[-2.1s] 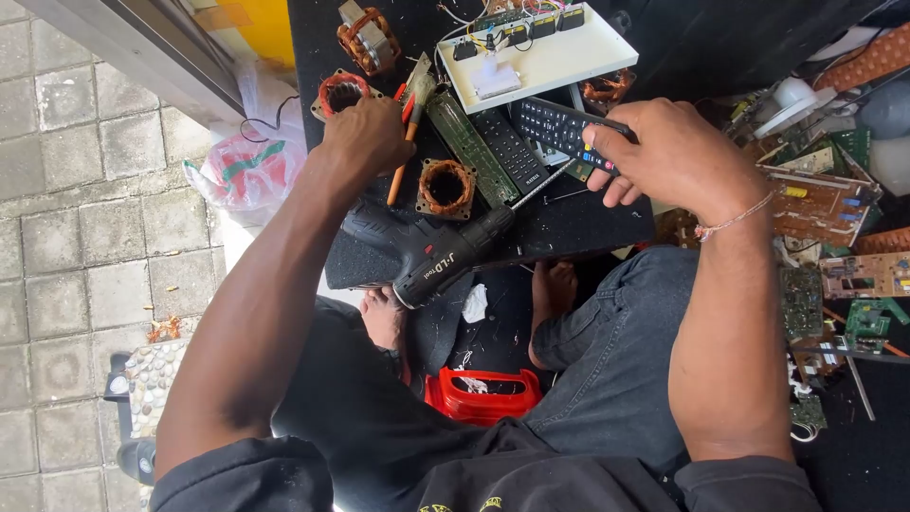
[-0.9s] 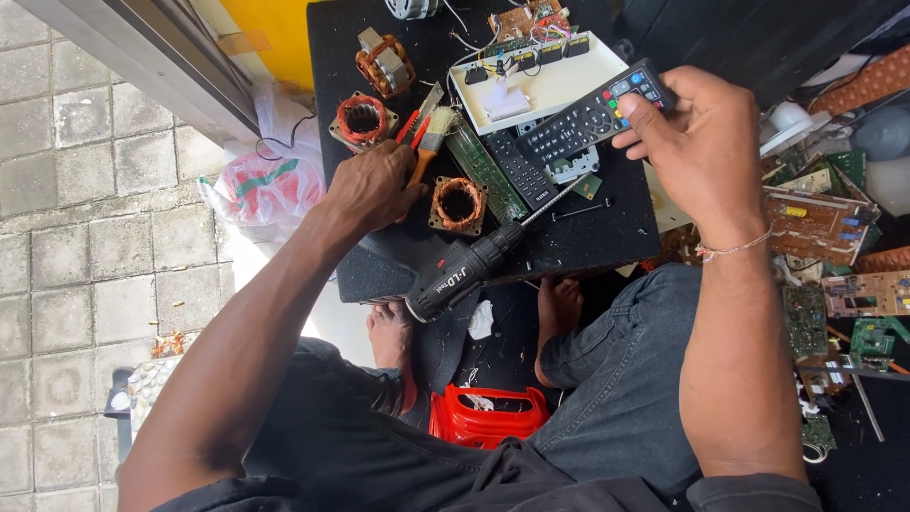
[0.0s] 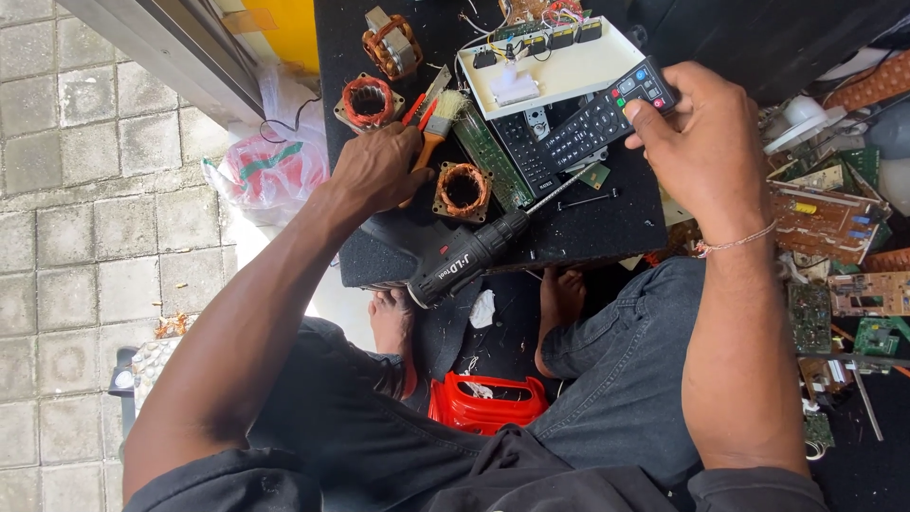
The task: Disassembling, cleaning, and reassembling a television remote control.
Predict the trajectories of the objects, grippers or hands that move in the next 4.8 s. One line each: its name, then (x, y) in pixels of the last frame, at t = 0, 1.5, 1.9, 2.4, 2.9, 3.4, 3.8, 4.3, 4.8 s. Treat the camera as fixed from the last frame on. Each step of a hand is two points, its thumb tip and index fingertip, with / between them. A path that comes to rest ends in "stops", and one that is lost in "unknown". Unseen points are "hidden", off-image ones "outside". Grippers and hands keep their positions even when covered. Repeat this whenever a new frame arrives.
black remote control front shell with rubber keypad: (604, 117) (579, 63) (608, 51) (621, 65) (611, 75) (613, 70) (609, 65) (592, 74) (580, 81)
left hand: (430, 169)/(406, 156) (535, 97)/(533, 107) (552, 114)/(545, 103) (555, 124)/(558, 106) (548, 132)/(547, 121) (558, 143)/(556, 123) (549, 113)/(550, 87) (541, 133)/(532, 116) (535, 137)/(522, 121)
right hand: (631, 104)/(637, 101) (566, 111)/(574, 83) (581, 89)/(556, 94) (593, 83)/(582, 80) (580, 95)/(570, 74) (591, 91)/(567, 70) (623, 78)/(611, 114) (563, 127)/(557, 89) (550, 127)/(550, 91)

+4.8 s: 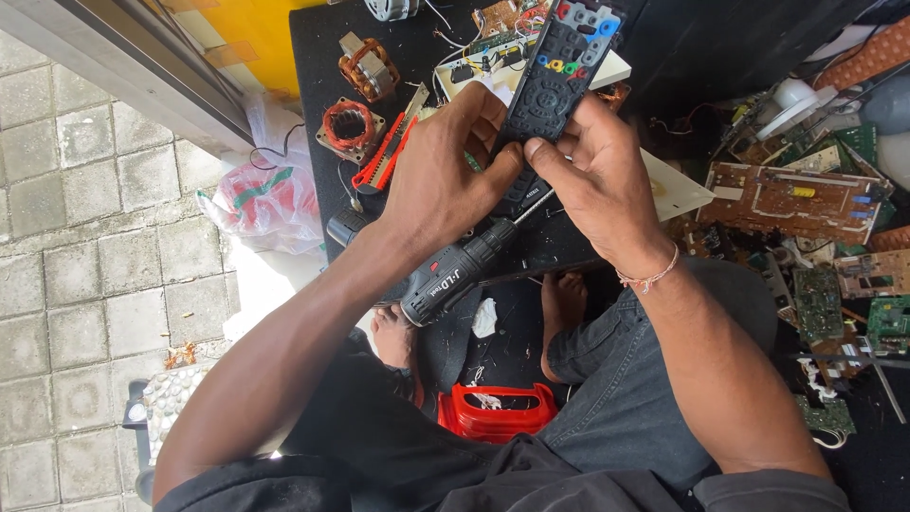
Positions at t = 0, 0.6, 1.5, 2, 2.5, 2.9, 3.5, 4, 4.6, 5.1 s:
black remote control front shell with rubber keypad: (550, 94) (544, 95) (542, 85) (531, 90) (532, 89) (528, 94) (527, 90) (524, 95) stops
left hand: (511, 153)/(496, 138) (509, 149)/(488, 143) (510, 134)/(504, 115) (504, 137)/(495, 117) (511, 134)/(479, 139) (505, 137)/(476, 141) (514, 131)/(480, 143) (508, 130)/(477, 146) stops
right hand: (526, 141)/(523, 106) (525, 149)/(520, 119) (521, 149)/(514, 110) (513, 152)/(525, 132) (516, 153)/(526, 129) (512, 152)/(524, 134) (513, 152)/(522, 130) (510, 158)/(522, 139) (514, 161)/(521, 128) (513, 164)/(519, 130)

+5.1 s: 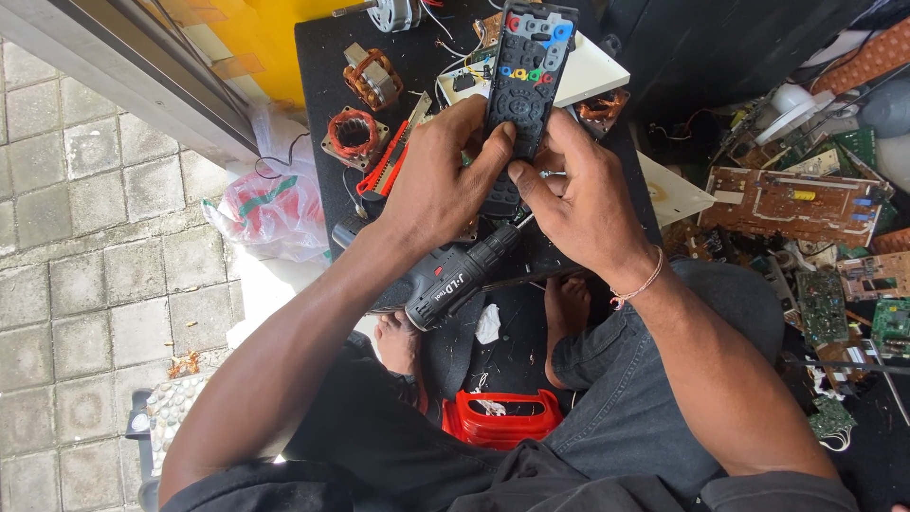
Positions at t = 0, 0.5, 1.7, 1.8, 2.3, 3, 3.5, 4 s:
black remote control front shell with rubber keypad: (520, 107) (521, 108) (516, 119) (517, 120) (508, 123) (500, 108) (520, 110) (504, 105)
left hand: (508, 128)/(476, 154) (500, 121)/(468, 155) (504, 121)/(464, 158) (505, 122)/(464, 155) (504, 120)/(475, 154) (505, 113)/(499, 122) (496, 105)/(515, 110) (489, 102)/(486, 121)
right hand: (512, 169)/(517, 135) (513, 164)/(518, 141) (514, 157)/(515, 134) (513, 156)/(513, 125) (510, 158)/(510, 122) (494, 181)/(517, 89) (515, 168)/(529, 84) (508, 167)/(525, 77)

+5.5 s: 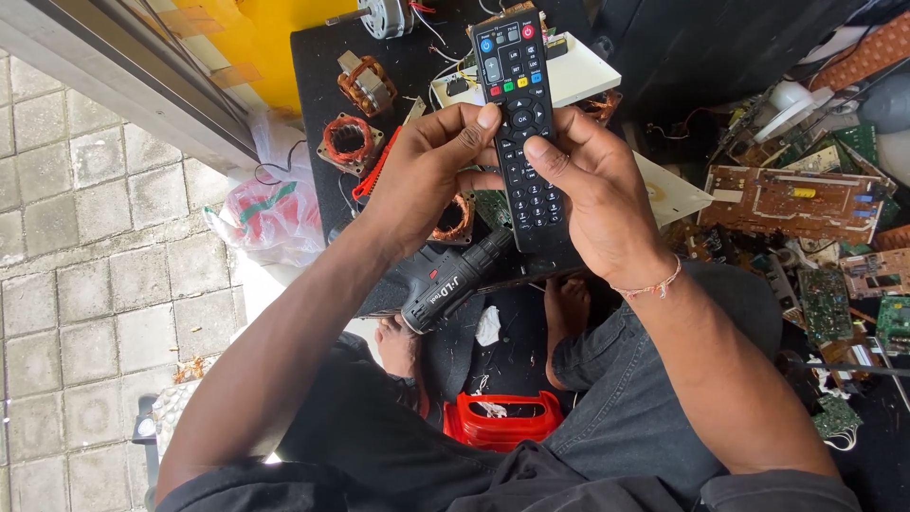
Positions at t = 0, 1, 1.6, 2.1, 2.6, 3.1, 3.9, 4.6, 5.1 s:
black remote control front shell with rubber keypad: (523, 128) (526, 139) (525, 148) (528, 158) (524, 164) (524, 168) (483, 154) (447, 133) (467, 133)
left hand: (494, 116)/(512, 129) (490, 116)/(501, 129) (485, 106)/(496, 126) (493, 117)/(506, 119) (490, 116)/(501, 129) (489, 126)/(498, 132) (442, 97)/(454, 104) (395, 91)/(409, 98) (414, 84)/(429, 93)
right hand: (531, 145)/(519, 120) (542, 131)/(524, 116) (537, 136)/(521, 112) (541, 133)/(526, 107) (530, 142)/(517, 114) (525, 150)/(511, 120) (495, 217)/(494, 169) (519, 227)/(525, 171) (512, 209)/(499, 182)

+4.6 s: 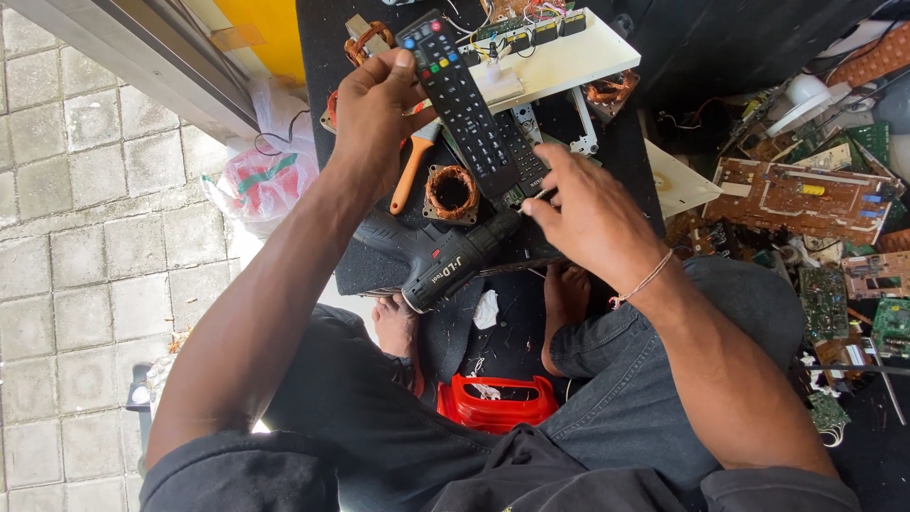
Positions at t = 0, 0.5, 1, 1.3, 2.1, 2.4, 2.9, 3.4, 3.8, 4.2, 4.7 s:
black remote control front shell with rubber keypad: (459, 104) (481, 104) (484, 100) (484, 99) (492, 100) (513, 87) (514, 88) (514, 93) (514, 95) (515, 94) (533, 97)
left hand: (406, 55)/(421, 63) (428, 47)/(443, 58) (426, 43)/(444, 51) (429, 44)/(450, 47) (443, 48)/(456, 61) (504, 96)/(493, 116) (504, 90)/(497, 114) (503, 94)/(498, 119) (503, 95)/(502, 116) (506, 96)/(500, 118) (519, 107)/(529, 108)
right hand: (528, 207)/(537, 149) (524, 186)/(511, 158) (526, 184)/(519, 158) (526, 187)/(523, 157) (526, 186)/(527, 158) (539, 172)/(546, 146) (537, 178)/(532, 147) (538, 183)/(541, 157) (539, 186)/(537, 162) (543, 184)/(540, 143) (538, 192)/(543, 158)

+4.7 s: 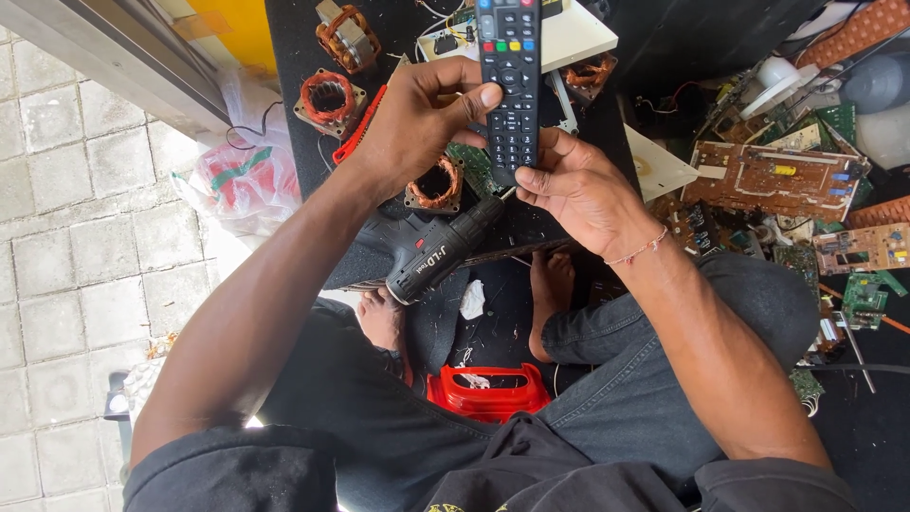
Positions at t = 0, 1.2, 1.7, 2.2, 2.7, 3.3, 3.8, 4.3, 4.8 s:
black remote control front shell with rubber keypad: (512, 82) (494, 67) (499, 66) (498, 76) (432, 41) (444, 42) (449, 18) (455, 5) (521, 43)
left hand: (498, 92)/(508, 93) (483, 61)/(488, 76) (488, 64)/(490, 83) (488, 75)/(491, 92) (420, 32)/(420, 54) (423, 2)/(426, 18) (433, 14)/(425, 30) (443, 3)/(440, 10) (488, 31)/(512, 71)
right hand: (520, 180)/(524, 145) (496, 156)/(502, 122) (527, 117)/(523, 113) (525, 111)/(520, 115) (434, 197)/(444, 142) (355, 287)/(360, 275) (421, 265)/(410, 285) (418, 297)/(433, 293) (446, 289)/(446, 299)

